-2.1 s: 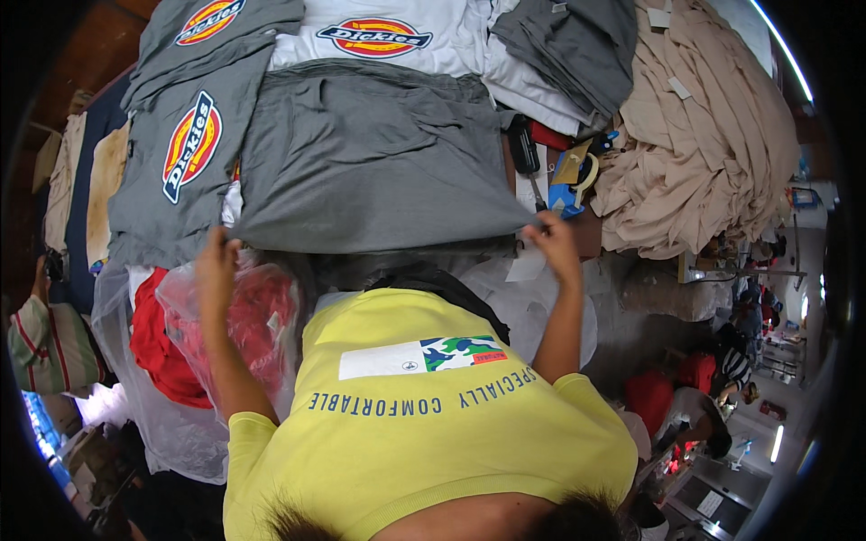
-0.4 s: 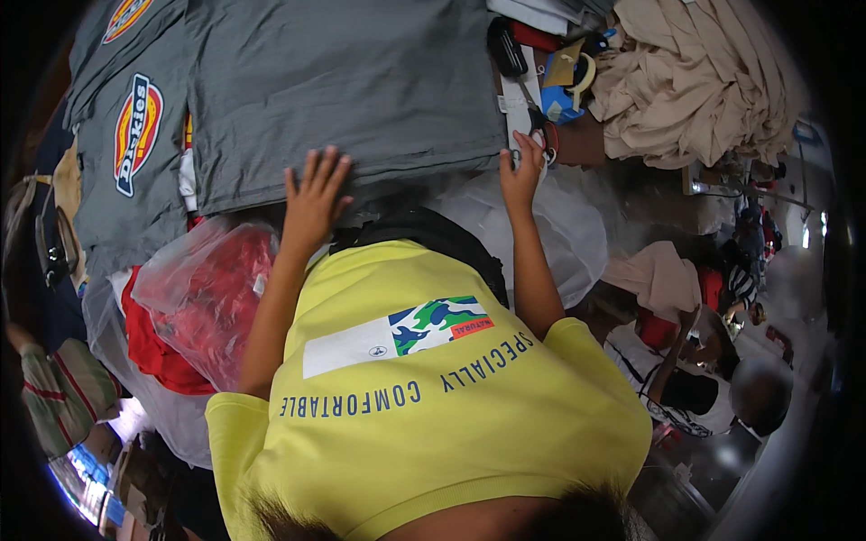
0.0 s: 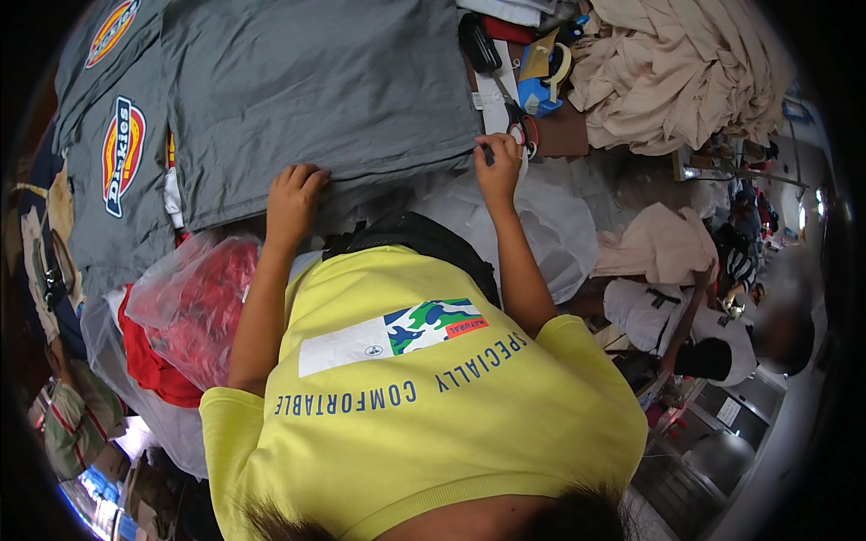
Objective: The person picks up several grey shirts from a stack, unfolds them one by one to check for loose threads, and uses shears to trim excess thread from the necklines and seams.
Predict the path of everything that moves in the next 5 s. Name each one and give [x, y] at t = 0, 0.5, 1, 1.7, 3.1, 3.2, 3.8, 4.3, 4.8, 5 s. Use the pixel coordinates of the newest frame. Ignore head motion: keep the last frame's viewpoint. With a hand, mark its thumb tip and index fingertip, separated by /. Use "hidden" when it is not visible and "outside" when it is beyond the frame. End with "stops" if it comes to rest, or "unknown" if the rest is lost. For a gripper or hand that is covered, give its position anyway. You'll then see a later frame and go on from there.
grey T-shirt: [325, 92] [322, 78] [302, 71] [297, 82] [291, 77] [290, 77] stops
black-handled shears: [518, 119] [518, 119] [518, 119] [536, 153] [364, 172] [360, 169] [361, 168] [353, 162] [342, 158] [344, 157]
left hand: [320, 186]/[324, 174] [319, 181]/[318, 177] [212, 139]/[211, 131] [315, 151]/[312, 145] [340, 156]/[319, 122] [340, 156]/[319, 122] [327, 141]/[298, 116] [332, 144]/[307, 116] [326, 140]/[306, 113] [325, 138]/[306, 113]
right hand: [478, 151]/[483, 138] [482, 139]/[480, 130] [496, 119]/[496, 110] [534, 167]/[542, 147] [391, 202]/[396, 150] [388, 201]/[394, 148] [391, 193]/[399, 151] [382, 192]/[391, 146] [374, 188]/[382, 137] [374, 184]/[383, 138]

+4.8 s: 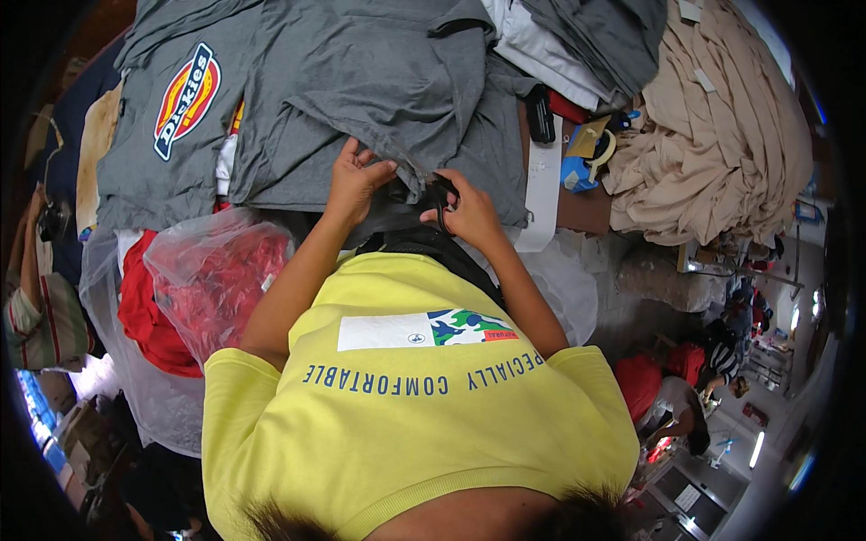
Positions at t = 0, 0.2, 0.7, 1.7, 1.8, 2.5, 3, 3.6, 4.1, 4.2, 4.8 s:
grey T-shirt: [376, 89] [374, 89] [374, 85] [373, 85] [371, 85] [367, 82] stops
black-handled shears: [434, 187] [435, 187] [429, 172] [424, 174] [420, 165] [413, 158] [414, 159] [408, 152] [398, 143] [398, 147] [390, 139]
left hand: [392, 163]/[380, 132] [393, 161]/[380, 132] [387, 154]/[373, 126] [373, 141]/[354, 113] [373, 144]/[354, 113] [367, 140]/[345, 108] [359, 134]/[335, 109] [356, 133]/[325, 109] [355, 135]/[318, 113] [352, 133]/[317, 114] [354, 132]/[323, 108]
right hand: [422, 219]/[441, 176] [422, 216]/[440, 177] [417, 208]/[436, 166] [417, 207]/[433, 169] [412, 203]/[428, 162] [409, 190]/[424, 152] [412, 189]/[423, 154] [415, 185]/[418, 150] [396, 179]/[408, 140] [399, 180]/[411, 144] [391, 175]/[404, 138]

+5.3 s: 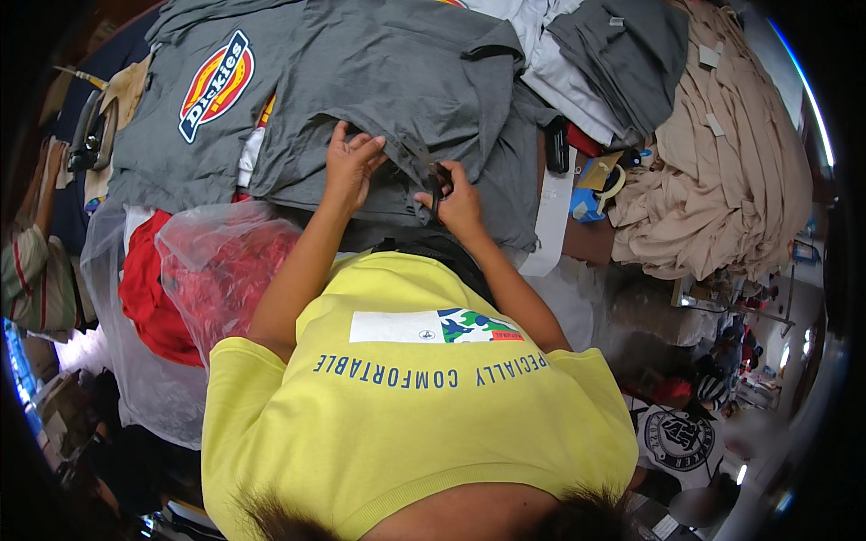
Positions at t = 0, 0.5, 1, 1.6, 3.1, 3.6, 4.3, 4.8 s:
grey T-shirt: [398, 95] [394, 99] [393, 99] [393, 112] [407, 115] [413, 118] [407, 111] [404, 108]
black-handled shears: [434, 179] [442, 193] [427, 170] [432, 198] [559, 173] [550, 187] [507, 163] [495, 160]
left hand: [381, 140]/[350, 119] [390, 152]/[378, 139] [385, 154]/[373, 138] [371, 177]/[366, 151] [268, 154]/[261, 149] [363, 172]/[373, 154] [403, 195]/[410, 172] [378, 171]/[377, 148]
right hand: [420, 194]/[442, 166] [428, 221]/[450, 188] [417, 203]/[433, 162] [425, 223]/[442, 189] [547, 184]/[564, 174] [535, 177]/[553, 172] [492, 166]/[507, 150] [486, 170]/[501, 150]

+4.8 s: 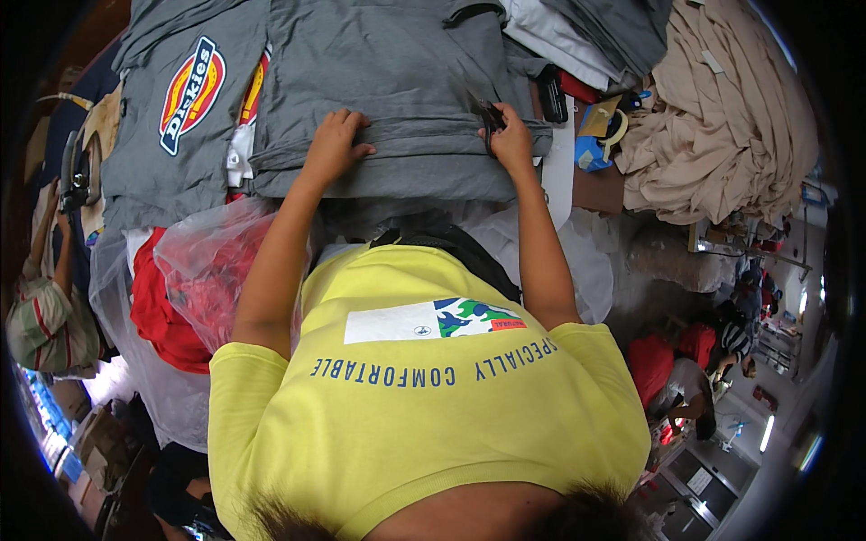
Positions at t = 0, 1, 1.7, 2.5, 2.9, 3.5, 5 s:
grey T-shirt: [386, 78] [378, 84] [373, 92] [375, 89] stops
black-handled shears: [489, 118] [347, 54] [518, 171] [439, 176] [439, 172] [438, 170] [422, 148]
left hand: [369, 146]/[364, 123] [412, 159]/[404, 164] [395, 154]/[387, 148] [399, 157]/[395, 146] [399, 156]/[395, 145] [396, 147]/[390, 141] [383, 135]/[370, 115]
right hand: [481, 129]/[494, 106] [345, 89]/[356, 51] [485, 172]/[511, 148] [437, 203]/[451, 171] [441, 201]/[454, 168] [447, 194]/[452, 170] [414, 188]/[438, 146]

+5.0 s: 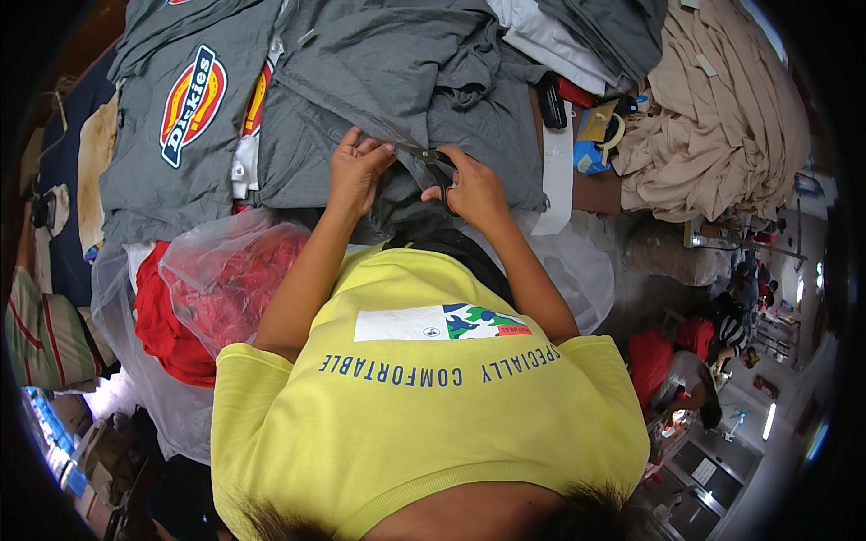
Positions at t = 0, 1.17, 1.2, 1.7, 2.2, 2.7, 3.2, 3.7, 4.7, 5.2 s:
black-handled shears: [429, 157] [430, 154] [430, 154] [419, 139] [421, 140] [421, 139] [411, 124] stops
left hand: [391, 144]/[376, 125] [391, 138]/[377, 121] [388, 136]/[374, 119] [380, 131]/[366, 108] [379, 130]/[365, 109] [368, 117]/[360, 104] [369, 117]/[344, 96] [369, 120]/[343, 98] [360, 111]/[331, 93] [355, 103]/[332, 88]
right hand: [422, 197]/[444, 155] [430, 182]/[445, 155] [431, 182]/[445, 156] [417, 179]/[439, 137] [418, 176]/[439, 140] [424, 166]/[439, 143] [405, 166]/[430, 125] [403, 169]/[426, 131] [397, 163]/[416, 120] [401, 160]/[422, 124]

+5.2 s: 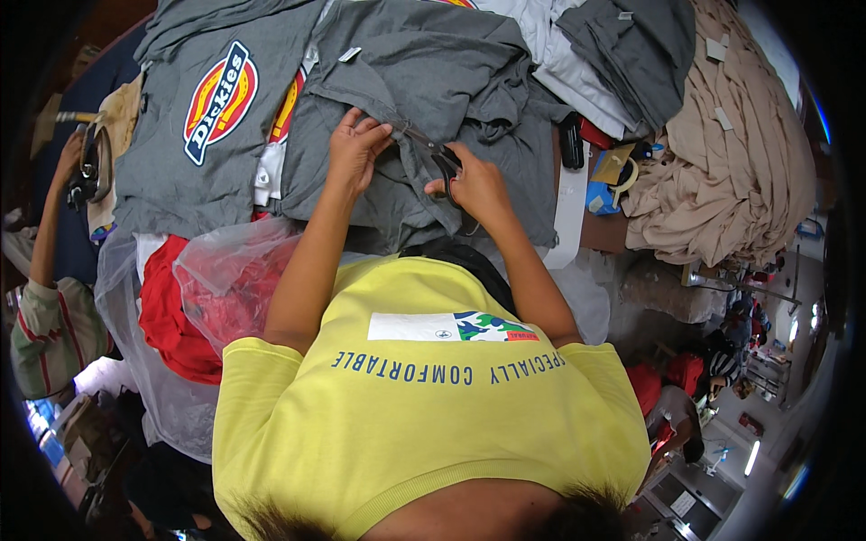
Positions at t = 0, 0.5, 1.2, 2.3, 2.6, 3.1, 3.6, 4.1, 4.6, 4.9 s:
black-handled shears: [434, 150] [432, 147] [423, 136] [409, 120] [402, 114] [399, 115] [397, 112] [392, 109] [388, 104] [498, 143]
left hand: [388, 125]/[364, 105] [384, 119]/[370, 103] [374, 109]/[359, 93] [364, 101]/[355, 85] [363, 97]/[353, 85] [353, 94]/[345, 79] [345, 93]/[338, 79] [345, 93]/[339, 82] [355, 94]/[348, 78] [334, 83]/[327, 69]
right hand: [426, 188]/[450, 154] [422, 178]/[443, 150] [420, 166]/[440, 140] [407, 156]/[428, 128] [398, 153]/[420, 118] [399, 152]/[420, 117] [397, 146]/[418, 119] [395, 142]/[413, 112] [394, 133]/[411, 110] [481, 169]/[505, 143]

